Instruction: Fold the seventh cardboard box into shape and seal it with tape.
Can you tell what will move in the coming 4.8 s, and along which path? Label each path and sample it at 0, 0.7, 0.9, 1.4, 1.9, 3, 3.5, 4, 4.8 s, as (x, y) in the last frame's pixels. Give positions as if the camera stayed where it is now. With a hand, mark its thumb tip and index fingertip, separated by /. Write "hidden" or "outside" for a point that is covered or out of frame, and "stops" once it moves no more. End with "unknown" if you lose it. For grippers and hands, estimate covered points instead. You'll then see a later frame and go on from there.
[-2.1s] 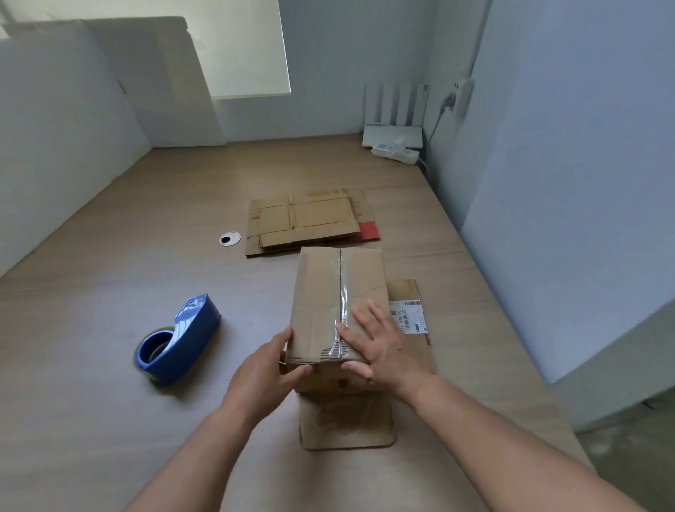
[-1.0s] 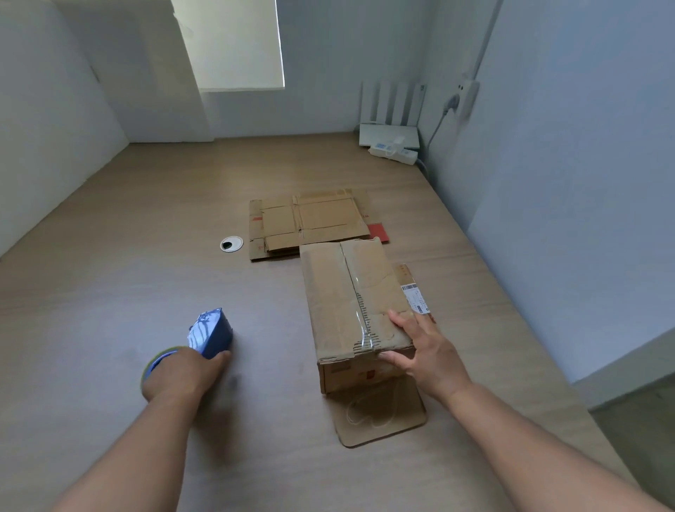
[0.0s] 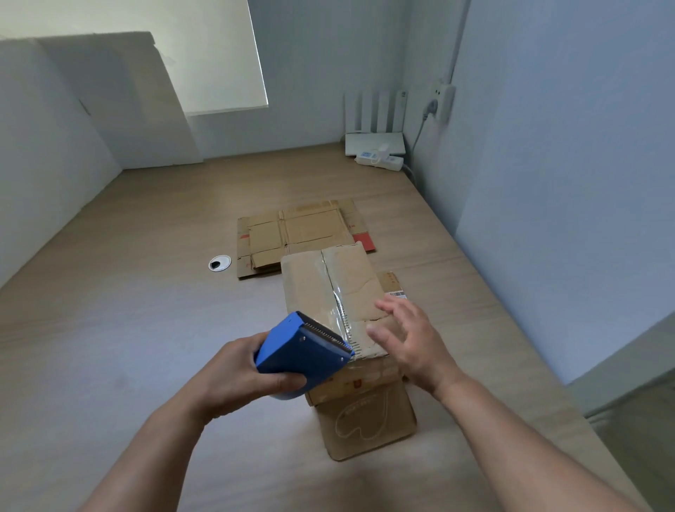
cardboard box with white interior: (343, 317) (343, 317) (343, 317) (343, 317) (343, 317) (297, 326) (307, 332) (319, 333) (336, 327)
blue tape dispenser: (299, 354) (301, 357) (215, 379) (240, 388) (244, 384) (208, 394) (198, 366) (199, 413) (199, 413)
left hand: (298, 380)/(301, 347) (300, 364)/(292, 352) (223, 384)/(214, 378) (260, 387)/(238, 387) (270, 380)/(245, 385) (240, 384)/(214, 390) (209, 356)/(188, 362) (252, 382)/(235, 375) (287, 343)/(294, 369)
right hand: (368, 328)/(367, 304) (363, 307)/(365, 318) (409, 320)/(413, 331) (417, 340)/(417, 350) (403, 341)/(416, 343) (390, 332)/(397, 353) (389, 329)/(396, 350) (386, 329)/(395, 349) (376, 327)/(391, 349)

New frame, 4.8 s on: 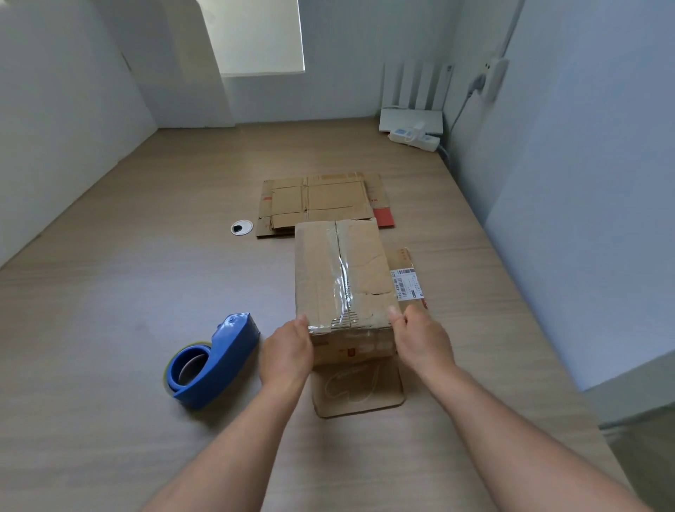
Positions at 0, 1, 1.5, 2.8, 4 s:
cardboard box with white interior: (345, 292) (344, 286) (341, 292) (338, 289) (393, 316)
left hand: (297, 309)/(302, 336) (286, 324)/(295, 327) (292, 336)/(295, 348) (304, 315)/(293, 294) (350, 301)/(304, 299)
right hand: (389, 305)/(401, 329) (401, 312)/(402, 310) (395, 319)/(402, 322) (377, 320)/(382, 291) (439, 289)/(456, 276)

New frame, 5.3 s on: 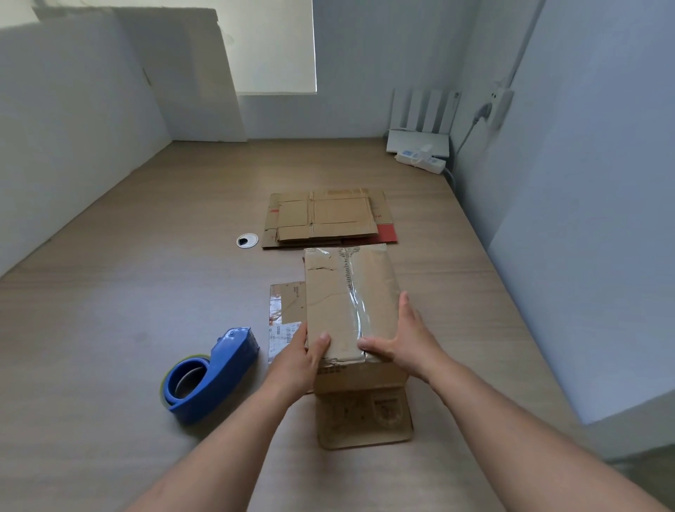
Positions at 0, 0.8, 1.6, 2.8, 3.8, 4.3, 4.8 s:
cardboard box with white interior: (354, 320) (350, 320) (361, 311) (361, 311) (337, 316) (329, 317) (326, 326)
blue tape dispenser: (211, 376) (250, 335) (321, 338) (252, 360) (234, 369) (228, 374) (245, 367)
left hand: (329, 329)/(314, 316) (251, 347)/(243, 344) (308, 358)/(314, 338) (273, 359)/(251, 360) (250, 369)/(239, 374) (261, 357)/(225, 365) (266, 343)/(246, 340)
right hand: (355, 341)/(406, 287) (358, 341)/(399, 288) (368, 304)/(364, 309) (430, 346)/(432, 353) (405, 337)/(410, 353) (408, 334)/(413, 349) (396, 331)/(403, 345)

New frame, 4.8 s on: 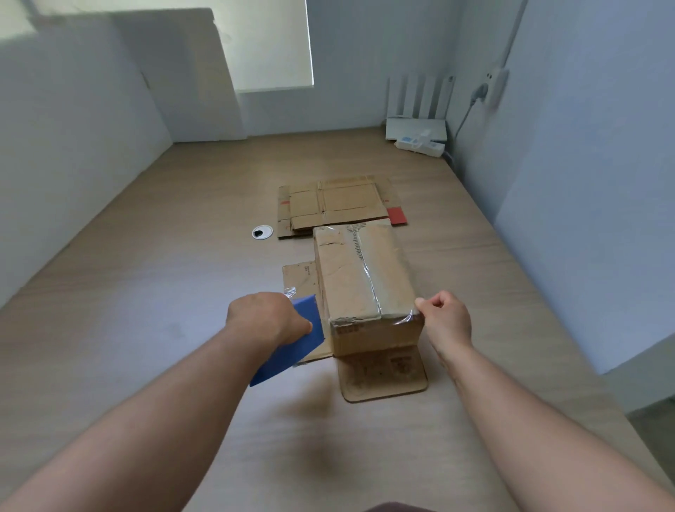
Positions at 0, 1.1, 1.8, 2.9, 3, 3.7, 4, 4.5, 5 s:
cardboard box with white interior: (366, 290) (361, 282) (373, 277) (377, 276) (376, 278) (369, 262) (367, 263) (368, 257) (384, 298)
blue tape dispenser: (287, 340) (247, 357) stops
left hand: (302, 318)/(284, 317) (336, 294)/(325, 312) (360, 314)/(328, 320) (328, 317)/(327, 318) (328, 315)/(322, 320) (355, 303)/(327, 274) (337, 303)/(323, 274) (331, 299)/(306, 265) (329, 256)/(320, 269)
right hand: (420, 299)/(429, 311) (400, 292)/(416, 305) (391, 311)/(421, 299) (419, 307)/(428, 309) (413, 305)/(424, 306) (374, 300)/(405, 251) (397, 313)/(403, 275) (394, 263)/(410, 244) (402, 237)/(399, 272)

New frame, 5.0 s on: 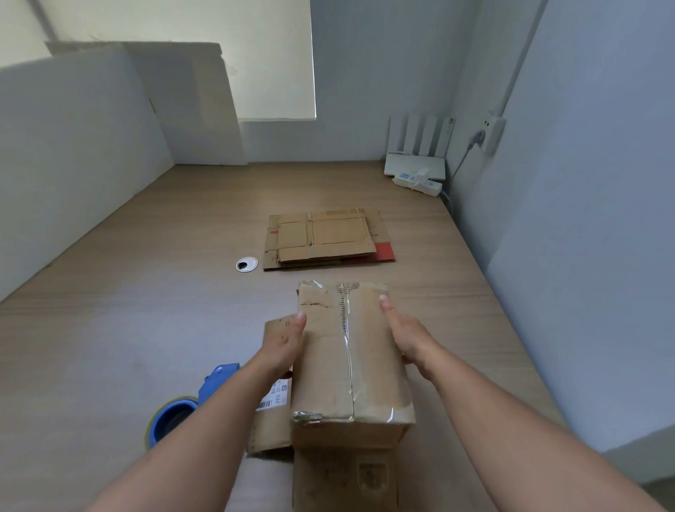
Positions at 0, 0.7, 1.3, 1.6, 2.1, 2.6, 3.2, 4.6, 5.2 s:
cardboard box with white interior: (348, 367) (348, 280) (342, 329) (349, 320) (267, 285) outside outside outside outside
left hand: (301, 308)/(295, 316) (238, 246)/(290, 278) (287, 356)/(287, 352) (270, 353)/(279, 351) (167, 373)/(174, 378) outside unknown
right hand: (381, 291)/(378, 324) (422, 284)/(403, 275) (393, 356)/(389, 365) (413, 351)/(421, 369) (358, 299)/(375, 333) outside unknown

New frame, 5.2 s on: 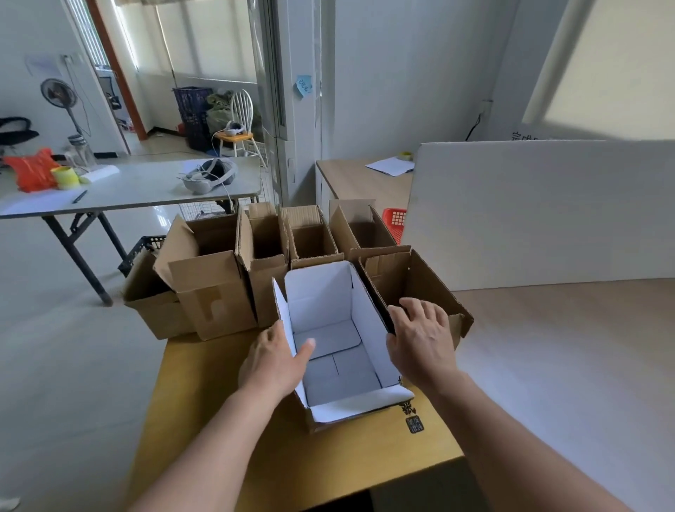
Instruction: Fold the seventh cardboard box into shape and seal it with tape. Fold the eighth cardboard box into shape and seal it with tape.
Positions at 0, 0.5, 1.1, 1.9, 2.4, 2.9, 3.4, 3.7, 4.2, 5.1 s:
left hand: (309, 334)/(278, 317) (408, 363)/(406, 361) outside outside outside outside outside outside outside outside
right hand: (397, 342)/(395, 320) (480, 393)/(479, 407) outside outside outside outside outside unknown

